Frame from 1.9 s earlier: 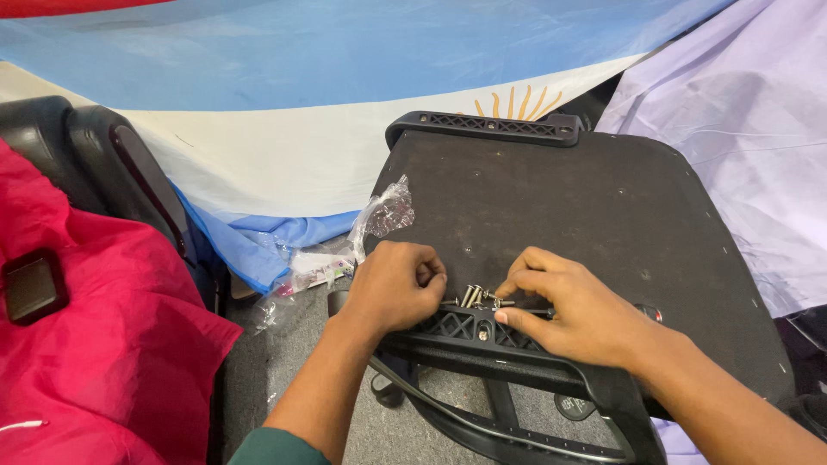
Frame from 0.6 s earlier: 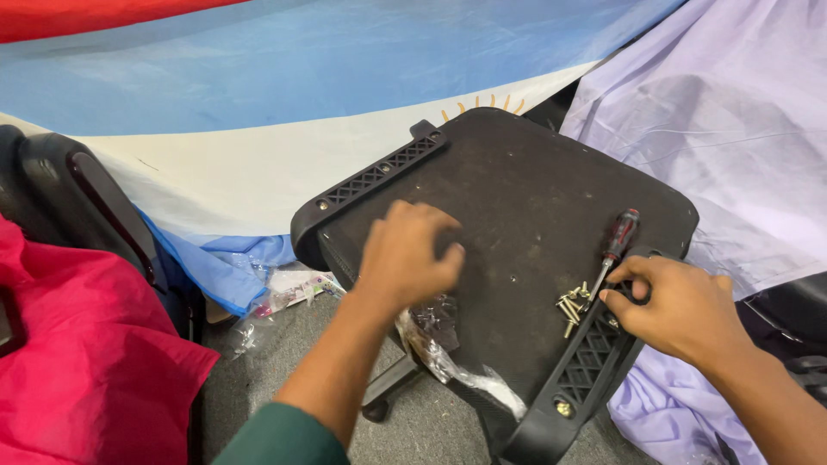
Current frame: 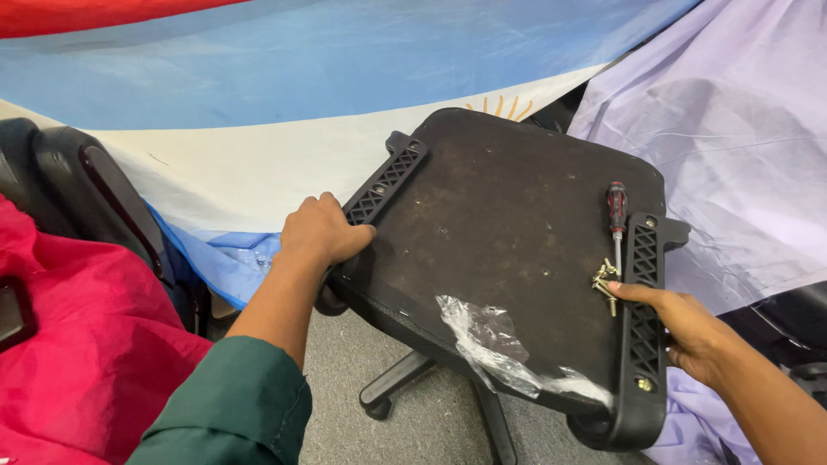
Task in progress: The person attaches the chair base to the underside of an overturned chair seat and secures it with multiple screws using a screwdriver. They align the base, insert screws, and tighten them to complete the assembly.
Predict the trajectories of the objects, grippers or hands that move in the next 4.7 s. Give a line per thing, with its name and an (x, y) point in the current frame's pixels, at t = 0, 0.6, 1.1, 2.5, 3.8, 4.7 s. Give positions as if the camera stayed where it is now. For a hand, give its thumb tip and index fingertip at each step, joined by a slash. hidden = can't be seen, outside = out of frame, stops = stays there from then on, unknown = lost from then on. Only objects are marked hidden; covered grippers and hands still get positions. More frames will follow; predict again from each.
black chair seat with armrests: (504, 252) (489, 256) (489, 264) (507, 196) stops
left hand: (367, 236)/(330, 217) (368, 268)/(355, 272) (373, 286)/(360, 287) (672, 338)/(669, 286) outside outside
right hand: (614, 290)/(613, 311) (622, 282)/(622, 298) (627, 289)/(629, 307) (753, 406)/(787, 389) outside outside

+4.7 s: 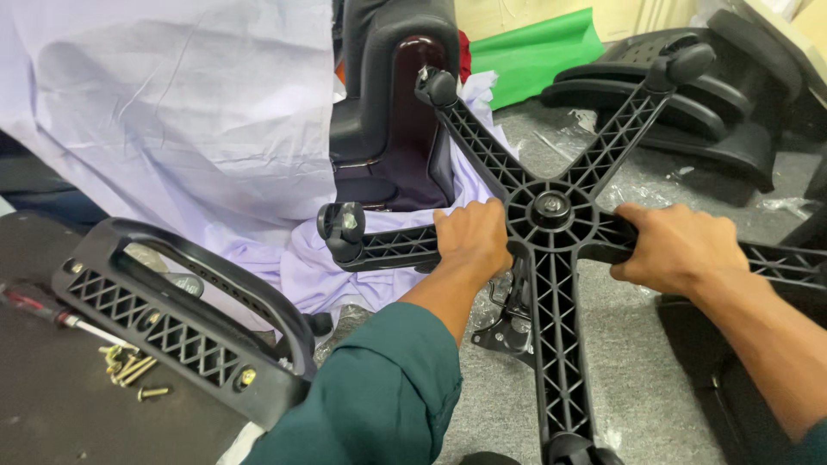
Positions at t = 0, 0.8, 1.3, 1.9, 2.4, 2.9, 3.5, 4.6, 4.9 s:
five-leg wheeled chair base with column and mounting plate: (548, 222) (293, 139) (2, 194) outside outside outside outside outside outside
left hand: (499, 260)/(490, 224) (212, 131)/(176, 76) outside outside unknown
right hand: (615, 272)/(617, 214) (413, 39)/outside (55, 34)/outside outside outside outside outside outside/(6, 434) outside

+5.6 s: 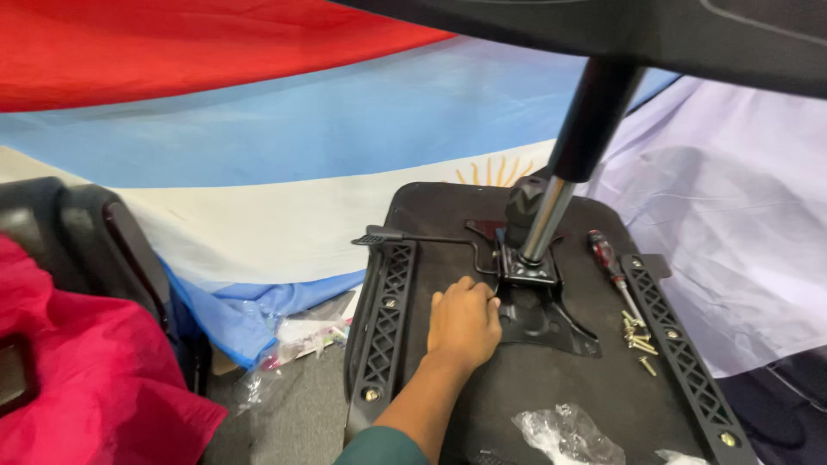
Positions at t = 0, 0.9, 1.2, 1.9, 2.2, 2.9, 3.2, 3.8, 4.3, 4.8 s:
five-leg wheeled chair base with column and mounting plate: (593, 123) (618, 104) (612, 109) (617, 112) (619, 108) (622, 105) (612, 104) stops
left hand: (490, 297)/(485, 300) (497, 283)/(494, 288) (497, 285)/(494, 290) (498, 290)/(495, 298) (501, 286)/(498, 294) (501, 290)/(498, 282) (465, 304)/(468, 302) (469, 299)/(469, 303) (464, 299)/(468, 302) (461, 304)/(467, 303)
right hand: (699, 388)/(668, 369) (563, 319)/(577, 287) (565, 310)/(574, 289) (574, 305)/(572, 299) stops

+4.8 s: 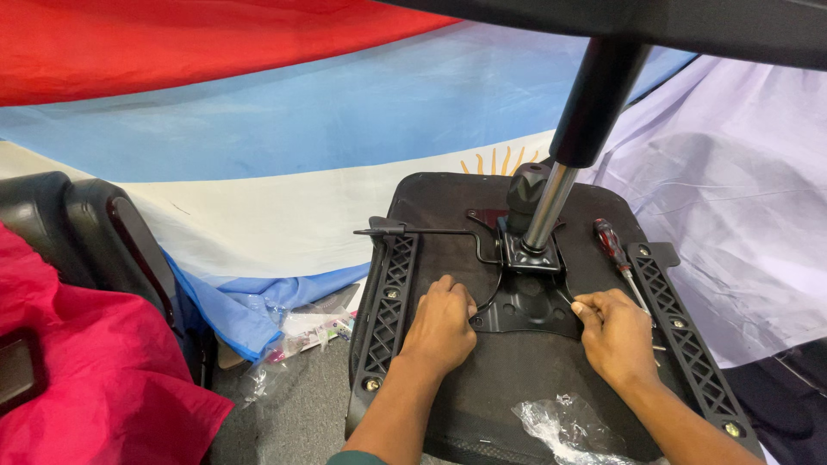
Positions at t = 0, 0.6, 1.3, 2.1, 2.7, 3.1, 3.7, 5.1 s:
left hand: (463, 313)/(468, 311) (373, 202)/(349, 236) (361, 228)/(373, 229) (448, 269)/(441, 264) (460, 306)/(463, 309) stops
right hand: (578, 306)/(579, 299) (581, 306)/(583, 302) (578, 305)/(581, 302) (574, 306)/(576, 300) (574, 305)/(575, 298) (583, 310)/(576, 298) (596, 323)/(595, 314) (589, 319)/(588, 314)

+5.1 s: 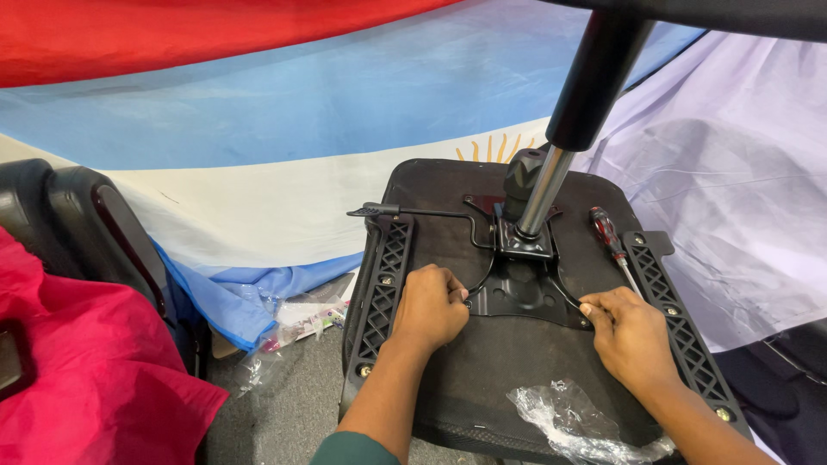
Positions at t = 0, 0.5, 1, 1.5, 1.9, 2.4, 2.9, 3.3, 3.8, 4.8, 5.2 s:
long metal screw: hidden hidden hidden hidden hidden hidden hidden hidden (647, 333) (589, 313) (585, 315)
left hand: (456, 295)/(458, 301) (458, 296)/(459, 303) (457, 295)/(459, 302) (457, 297)/(458, 303) (457, 298)/(458, 303) (458, 298)/(460, 302) (458, 297)/(460, 304) (459, 295)/(459, 301) (459, 298)/(459, 291) (568, 329)/(561, 313) (564, 328)/(556, 315)
right hand: (586, 309)/(584, 303) (588, 308)/(586, 303) (588, 308)/(586, 303) (588, 307)/(585, 302) (588, 308)/(586, 303) (589, 308)/(587, 303) (589, 308)/(586, 304) (591, 309)/(588, 298) (640, 339)/(628, 318) (595, 312)/(595, 301) (585, 314)/(588, 299)

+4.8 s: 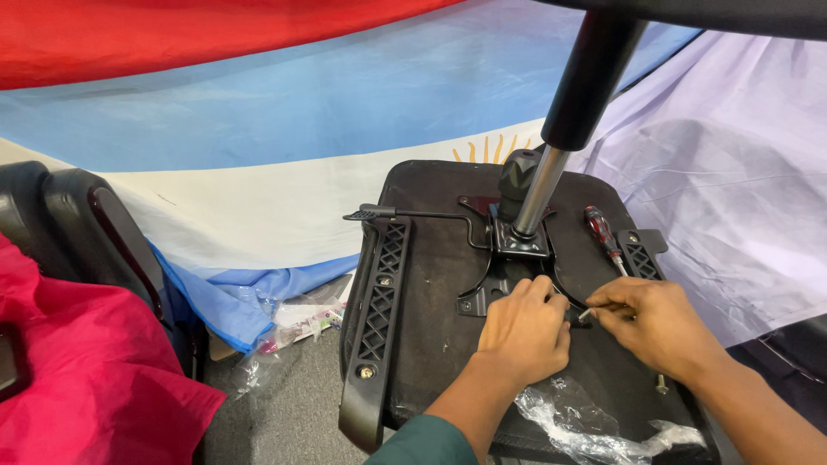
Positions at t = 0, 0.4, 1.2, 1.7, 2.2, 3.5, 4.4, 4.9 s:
red and black screwdriver: (611, 251) (611, 251) (611, 251) (611, 251) (615, 248) (622, 227) (647, 261) (658, 256)
long metal screw: (587, 313) (582, 314) (646, 293) (635, 311) (635, 328) stops
short metal screws: hidden hidden (625, 290) (625, 290) (625, 290) (625, 290) (562, 310) (556, 308)
left hand: (566, 328)/(559, 313) (563, 327)/(554, 315) (553, 313)/(548, 305) (550, 311)/(545, 306) (550, 313)/(548, 311) (557, 315)/(552, 312) (577, 326)/(567, 292) (564, 319)/(564, 293)
right hand: (592, 311)/(592, 300) (583, 314)/(585, 299) (655, 308)/(663, 302) (646, 322)/(650, 311) (629, 282)/(637, 260) (616, 245)/(622, 231) (629, 269)/(623, 259) (643, 260)/(633, 249)

